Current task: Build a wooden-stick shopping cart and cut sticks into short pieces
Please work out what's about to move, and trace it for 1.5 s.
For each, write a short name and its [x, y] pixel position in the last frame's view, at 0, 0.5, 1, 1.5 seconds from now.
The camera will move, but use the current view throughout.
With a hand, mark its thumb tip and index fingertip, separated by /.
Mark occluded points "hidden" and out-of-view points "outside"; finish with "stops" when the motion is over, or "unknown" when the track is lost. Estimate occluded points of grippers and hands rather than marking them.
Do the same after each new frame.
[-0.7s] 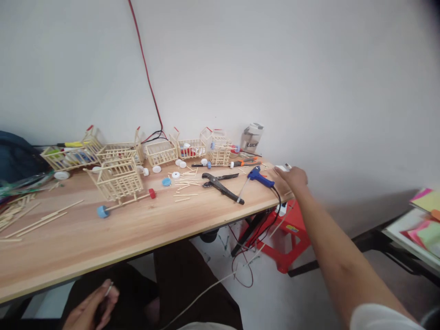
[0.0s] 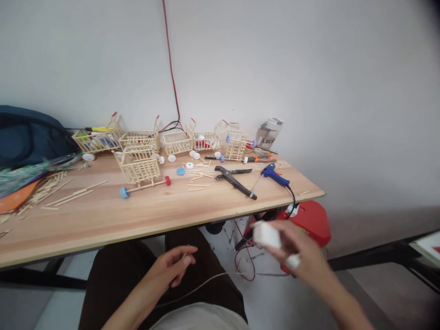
white USB cable: [210, 280] [183, 296] stops
white charger adapter: [267, 235] [182, 248] [181, 254] [187, 261]
left hand: [192, 255]/[196, 251] [179, 249]/[185, 239] [175, 255]/[185, 241] [183, 262]/[191, 247]
right hand: [270, 240]/[269, 224] [212, 278]/[214, 280] [197, 248]/[202, 262] [199, 255]/[208, 272]

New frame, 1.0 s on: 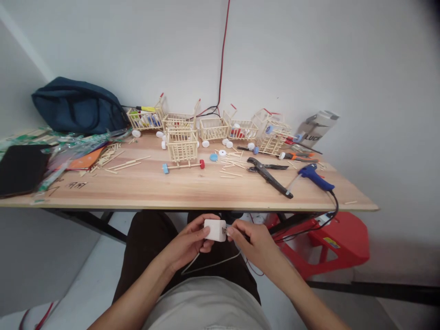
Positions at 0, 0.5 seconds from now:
left hand: [211, 229]/[217, 220] [216, 237]/[221, 227]
right hand: [229, 229]/[232, 242] [230, 235]/[237, 252]

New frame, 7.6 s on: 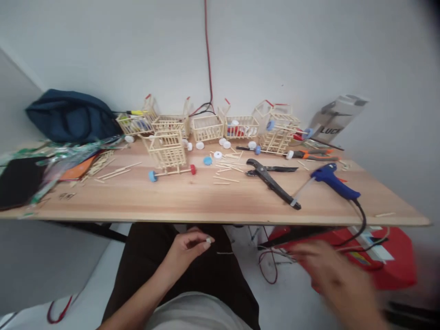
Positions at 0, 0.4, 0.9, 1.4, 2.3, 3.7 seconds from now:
white USB cable: [265, 251] [194, 251] [191, 261] [192, 252] [262, 288] [314, 284]
black smartphone: [19, 184] [19, 184] [15, 180] [54, 185] [150, 199] [212, 189]
left hand: [212, 242]/[213, 242] [144, 247]/[154, 232] [43, 185]/outside unknown

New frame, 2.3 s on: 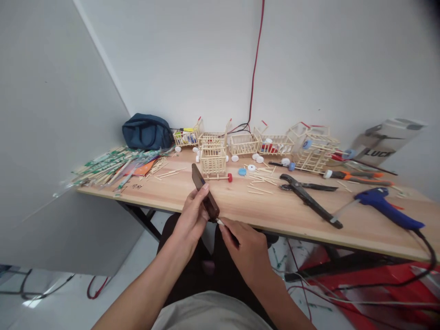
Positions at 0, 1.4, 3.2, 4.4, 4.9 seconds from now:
white USB cable: [302, 285] [360, 289] outside [427, 293] [427, 293]
black smartphone: [205, 192] [254, 192] outside outside outside
left hand: [211, 185]/[209, 189] [239, 182]/[244, 182] unknown
right hand: [226, 226]/[218, 220] [257, 228]/[252, 231] outside outside outside

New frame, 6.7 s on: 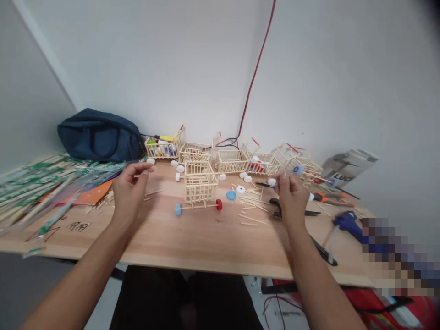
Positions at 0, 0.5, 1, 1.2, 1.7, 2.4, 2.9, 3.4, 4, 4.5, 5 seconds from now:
thin wooden stick: hidden hidden hidden [127, 189] [142, 202] [163, 220] [137, 202] [136, 204] stops
thin wooden stick: hidden hidden hidden hidden hidden [252, 200] [259, 185] [221, 165] [229, 164] [237, 164] hidden
thin wooden stick: hidden hidden hidden hidden hidden hidden hidden hidden hidden [125, 191] [167, 173]
left hand: [149, 171]/[152, 166] [123, 196]/[130, 192] [127, 203]/[128, 208] [120, 196]/[123, 197] unknown
right hand: [283, 174]/[272, 178] [262, 181]/[256, 188] [262, 183]/[257, 189] [263, 182]/[258, 189] [320, 175]/[305, 172] [262, 204]/[258, 204] [267, 192]/[266, 194] [238, 168]/[237, 168] [244, 169]/[240, 166] [253, 168]/[251, 165] [254, 185]/[251, 186]

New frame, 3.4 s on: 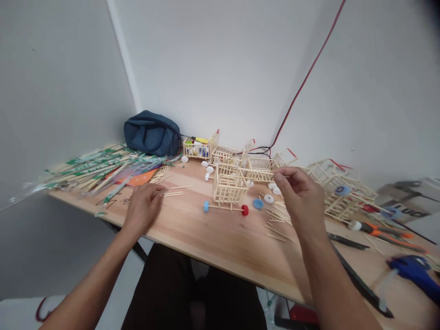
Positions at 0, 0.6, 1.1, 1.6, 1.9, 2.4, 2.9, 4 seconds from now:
thin wooden stick: [257, 171] [264, 171] [272, 172] hidden hidden hidden hidden hidden
thin wooden stick: hidden hidden [164, 180] [211, 169] [237, 184] [245, 185] [242, 175] [242, 177]
left hand: [162, 193]/[164, 192] [142, 189]/[147, 180] [149, 184]/[155, 188] [201, 171]/[200, 171] [217, 182]/[216, 180] [225, 183]/[223, 181] [220, 177]/[224, 171] [223, 178]/[228, 173]
right hand: [276, 176]/[273, 176] [281, 177]/[276, 174] [291, 178]/[288, 175] [287, 196]/[283, 197] [279, 187]/[277, 182] [264, 187]/[264, 188] [263, 177]/[262, 178] [262, 179]/[261, 180]

